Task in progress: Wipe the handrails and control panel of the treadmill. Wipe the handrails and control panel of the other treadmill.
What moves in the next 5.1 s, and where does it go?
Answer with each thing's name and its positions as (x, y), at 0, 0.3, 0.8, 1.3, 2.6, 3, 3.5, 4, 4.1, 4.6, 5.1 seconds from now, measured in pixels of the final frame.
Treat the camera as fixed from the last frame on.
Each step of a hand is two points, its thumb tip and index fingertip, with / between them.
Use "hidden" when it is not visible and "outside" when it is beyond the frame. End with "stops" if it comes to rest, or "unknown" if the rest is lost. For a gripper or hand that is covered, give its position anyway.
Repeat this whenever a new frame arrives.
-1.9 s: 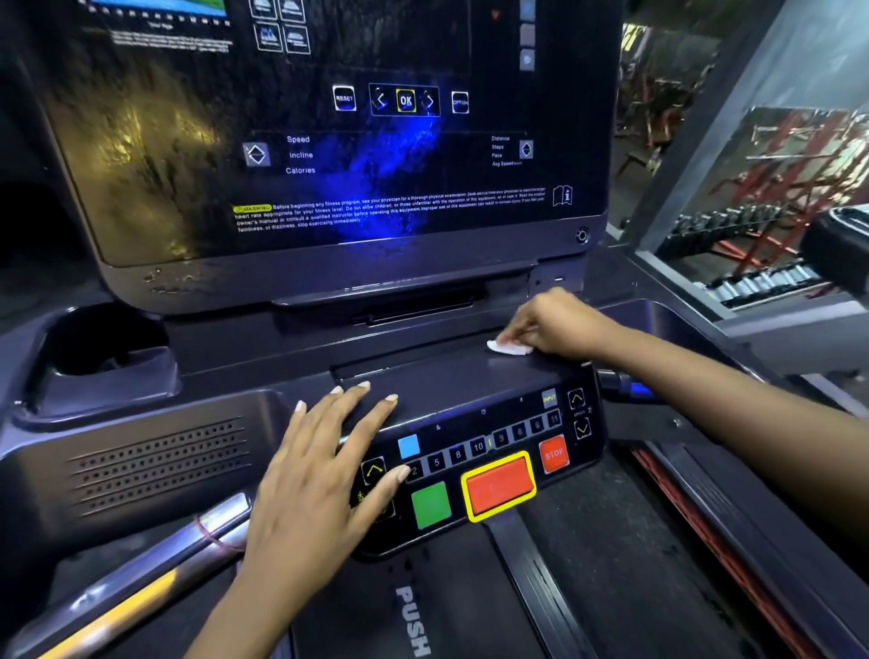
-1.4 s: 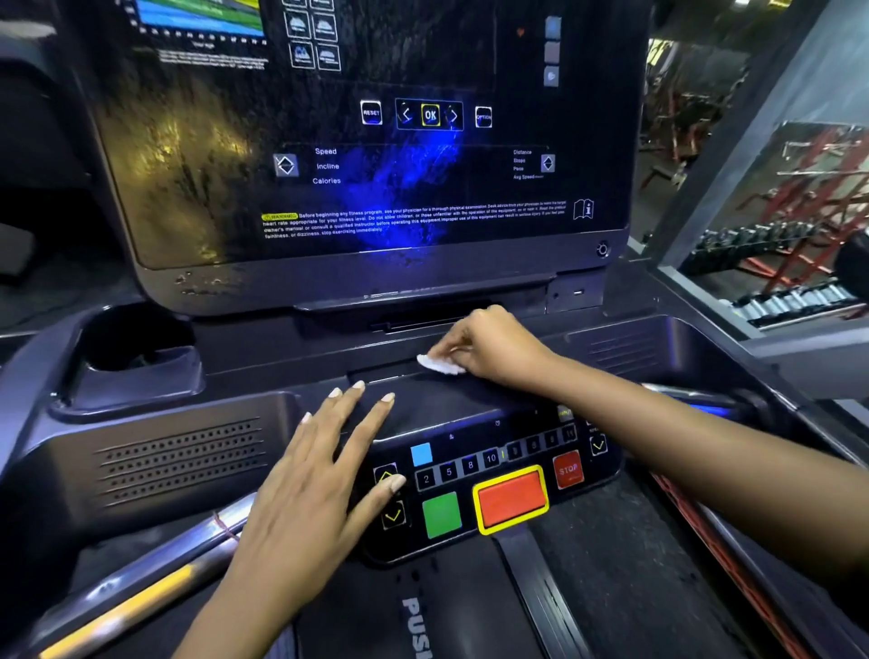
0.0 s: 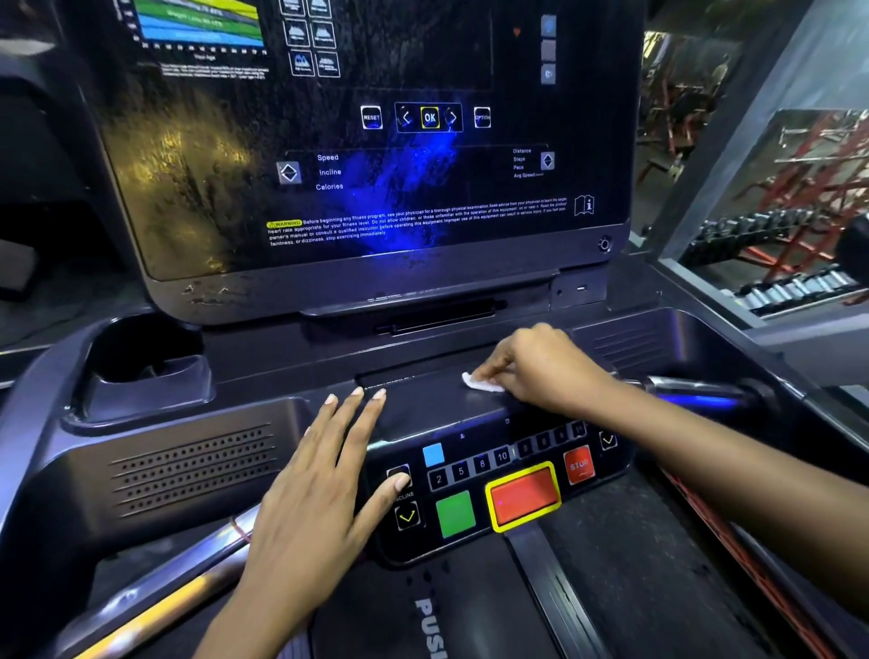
small white wipe: (481, 383) (507, 397) (401, 443) (491, 354) (522, 384) (415, 445) outside hidden hidden hidden hidden
left hand: (405, 475)/(381, 390) (406, 480)/(382, 391) (403, 473)/(379, 393) (406, 471)/(380, 391) (406, 472)/(377, 391) (409, 478)/(376, 390) outside/(640, 647) unknown
right hand: (471, 378)/(466, 376) (500, 388)/(497, 397) (418, 457)/(408, 458) (491, 351)/(505, 327) (513, 377)/(509, 380) (447, 446)/(419, 433) outside unknown

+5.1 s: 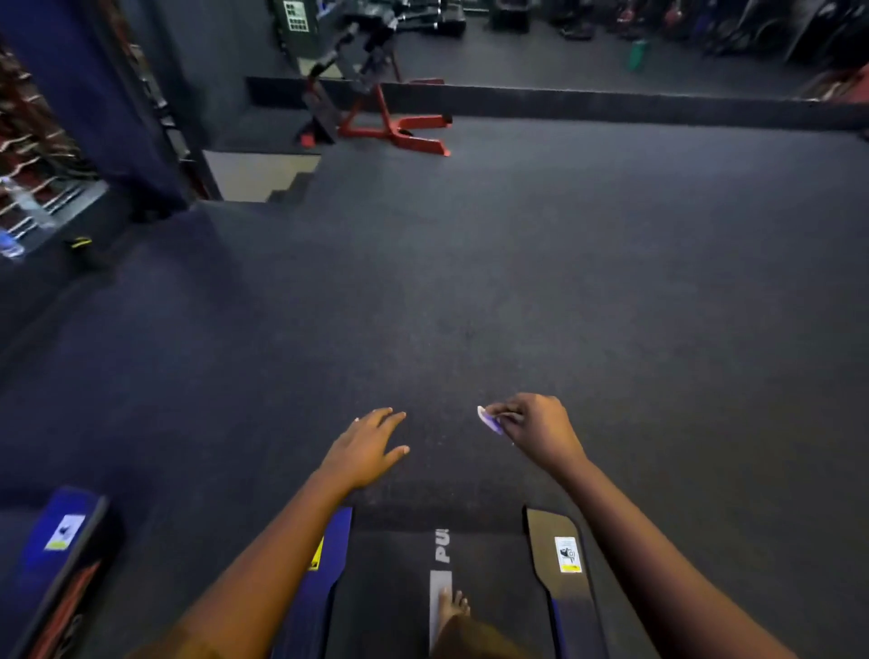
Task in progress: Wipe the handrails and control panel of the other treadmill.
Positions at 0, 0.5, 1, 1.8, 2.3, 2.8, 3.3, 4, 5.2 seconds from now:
small white wipe: (489, 419) (470, 337) (413, 294) (232, 288) (90, 415) outside outside hidden hidden
left hand: (408, 441)/(403, 403) (418, 349)/(411, 325) (377, 308)/(372, 294) (221, 337)/(194, 343) (121, 474)/(84, 504) outside outside unknown
right hand: (496, 416)/(490, 415) (472, 328)/(468, 329) (412, 290)/(412, 292) (229, 287)/(239, 291) (79, 413)/(81, 422) outside outside unknown

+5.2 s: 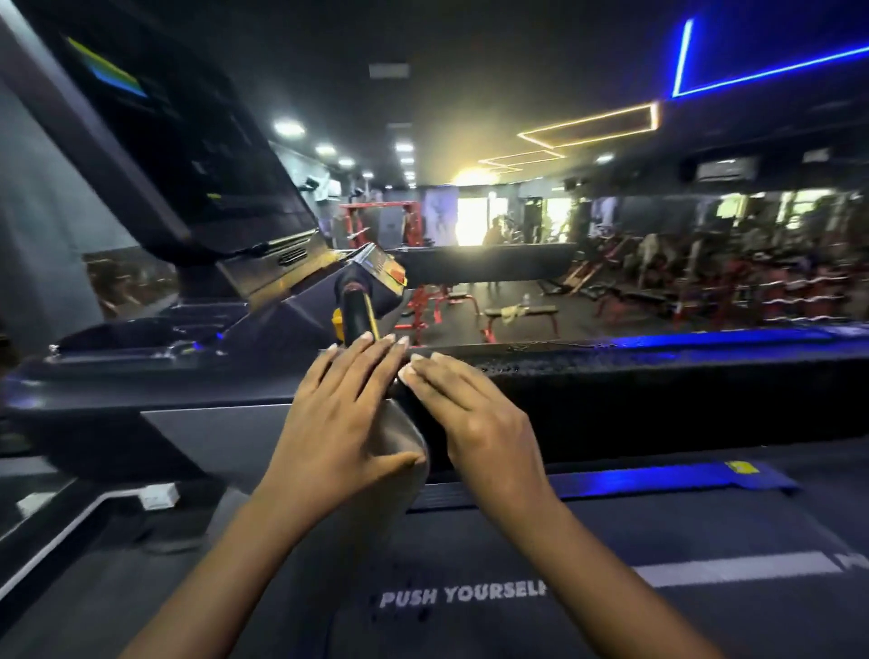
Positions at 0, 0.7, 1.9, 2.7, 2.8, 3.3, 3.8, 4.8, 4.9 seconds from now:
small white wipe: (405, 371) (415, 356) (641, 353) (656, 338) (549, 348) (699, 331) (675, 342) (839, 324) outside
left hand: (418, 455)/(398, 344) (422, 456)/(397, 350) (482, 414)/(470, 323) (548, 413)/(536, 335) (549, 414)/(531, 339) (551, 417)/(529, 347) (684, 385)/(683, 294) (739, 424)/(762, 326) (736, 424)/(762, 327)
right hand: (440, 402)/(412, 366) (431, 353)/(411, 347) (673, 407)/(641, 343) (668, 367)/(634, 334) (579, 365)/(547, 341) (758, 352)/(700, 324) (707, 376)/(672, 339) outside/(833, 313) outside/(856, 302)

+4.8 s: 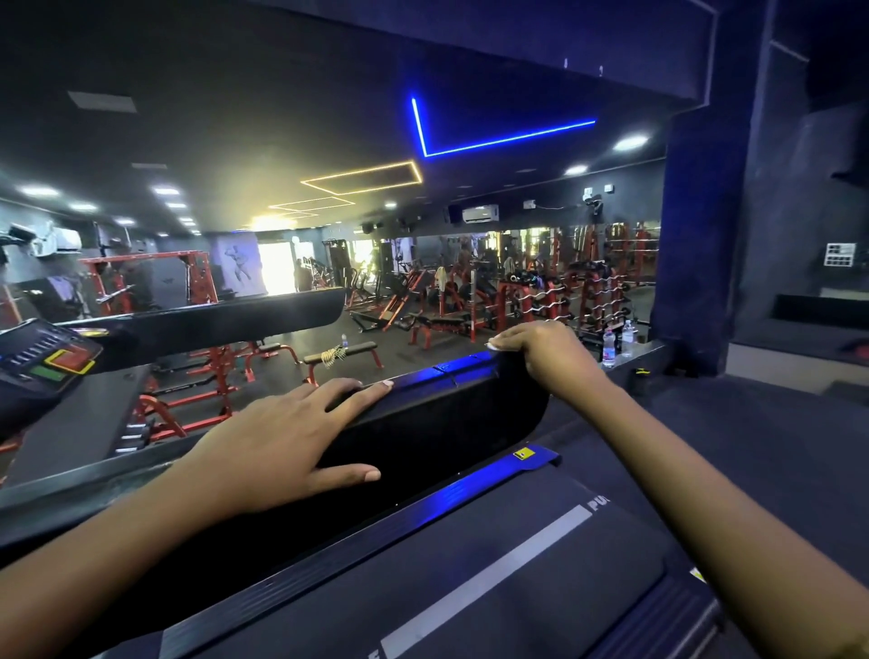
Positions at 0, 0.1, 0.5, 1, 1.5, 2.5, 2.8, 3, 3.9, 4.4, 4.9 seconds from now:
small white wipe: (496, 345) (512, 341) (475, 355) (461, 368) (546, 356) (497, 390) (479, 402) (526, 379) (471, 447) (493, 451) (360, 519)
left hand: (376, 488)/(401, 372) (374, 489)/(400, 373) (375, 491)/(401, 376) (387, 469)/(412, 368) (392, 463)/(420, 372) (390, 470)/(419, 374) (392, 472)/(421, 375) (393, 470)/(421, 374) (388, 472)/(419, 370) (310, 500)/(380, 385) (202, 533)/(277, 413)
right hand: (530, 348)/(491, 337) (541, 340)/(502, 325) (512, 358)/(476, 344) (496, 400)/(463, 367) (559, 392)/(549, 355) (497, 418)/(496, 383) (502, 431)/(490, 389) (531, 411)/(533, 372) (472, 474)/(477, 434) (498, 471)/(500, 434) (389, 526)/(392, 488)

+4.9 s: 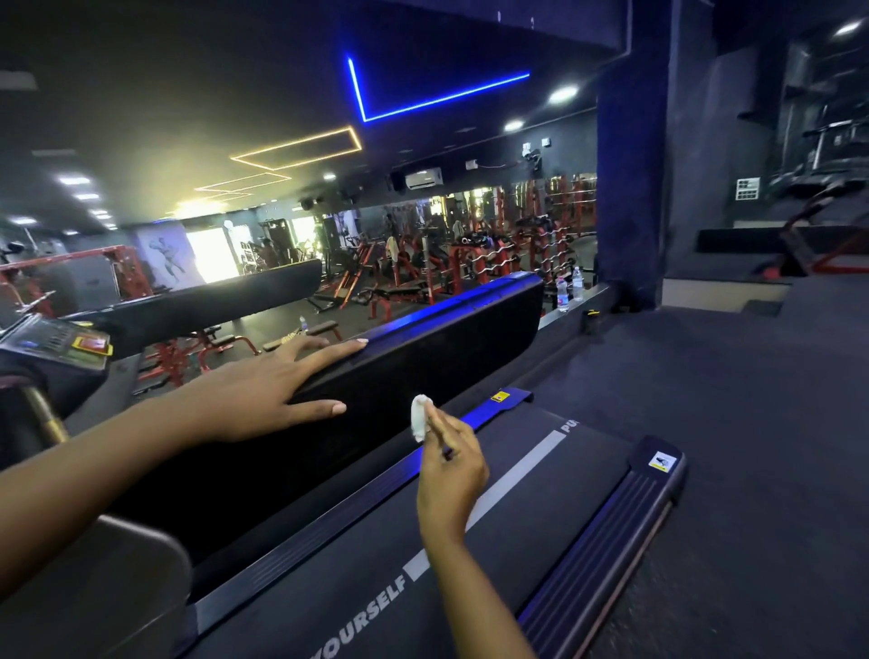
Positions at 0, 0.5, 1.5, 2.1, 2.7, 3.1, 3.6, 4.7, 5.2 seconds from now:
small white wipe: (420, 417) (409, 366) (405, 367) (396, 434) (417, 406) (347, 441) (343, 400) (287, 392) (161, 430)
left hand: (347, 405)/(366, 328) (343, 412)/(369, 331) (335, 414)/(364, 327) (354, 410)/(373, 330) (173, 509)/(253, 377) (178, 504)/(240, 378) (179, 504)/(241, 378) (120, 516)/(187, 390) (11, 593)/(81, 412)
right hand: (441, 420)/(442, 389) (420, 387)/(417, 353) (433, 392)/(416, 354) (398, 447)/(404, 418) (426, 429)/(425, 392) (365, 465)/(351, 423) (353, 425)/(345, 387) (319, 410)/(281, 376) (166, 491)/(145, 438)

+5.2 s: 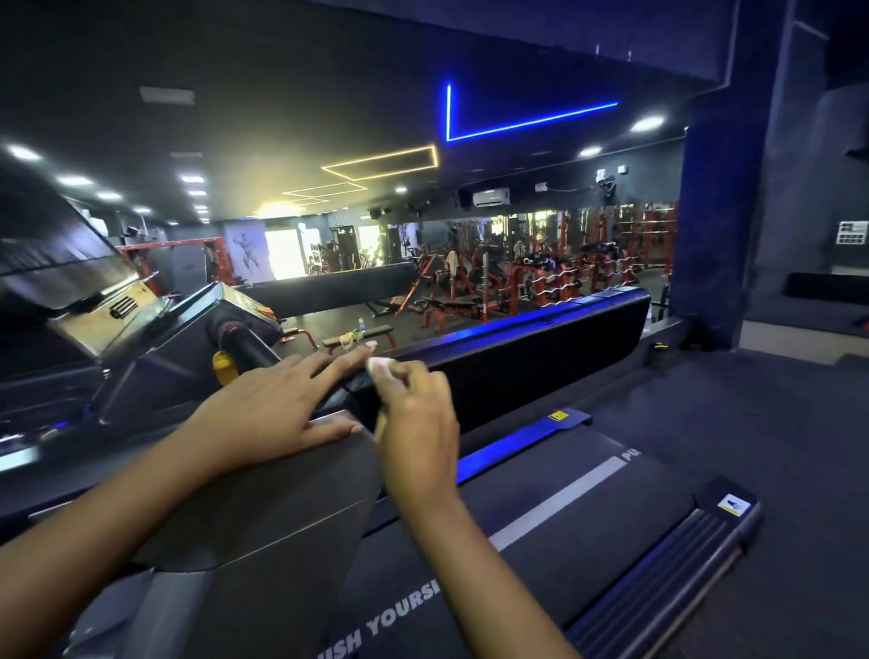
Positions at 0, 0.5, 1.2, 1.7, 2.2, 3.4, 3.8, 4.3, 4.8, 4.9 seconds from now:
small white wipe: (379, 365) (474, 381) (480, 420) (468, 456) (389, 483) (393, 349) (539, 311) (571, 310) (565, 305) hidden
left hand: (345, 437)/(369, 336) (338, 439)/(374, 341) (349, 434)/(384, 346) (341, 436)/(382, 345) (352, 434)/(387, 346) (357, 426)/(374, 320) (489, 349)/(481, 289) (530, 343)/(520, 294) (571, 328)/(552, 280) (575, 324)/(568, 279)
right hand: (376, 411)/(371, 369) (485, 406)/(483, 367) (480, 447)/(482, 408) (468, 468)/(484, 438) (388, 496)/(403, 465) (431, 355)/(398, 341) (570, 318)/(544, 305) (590, 338)/(571, 307) (589, 323)/(568, 304) (600, 314)/(580, 298)

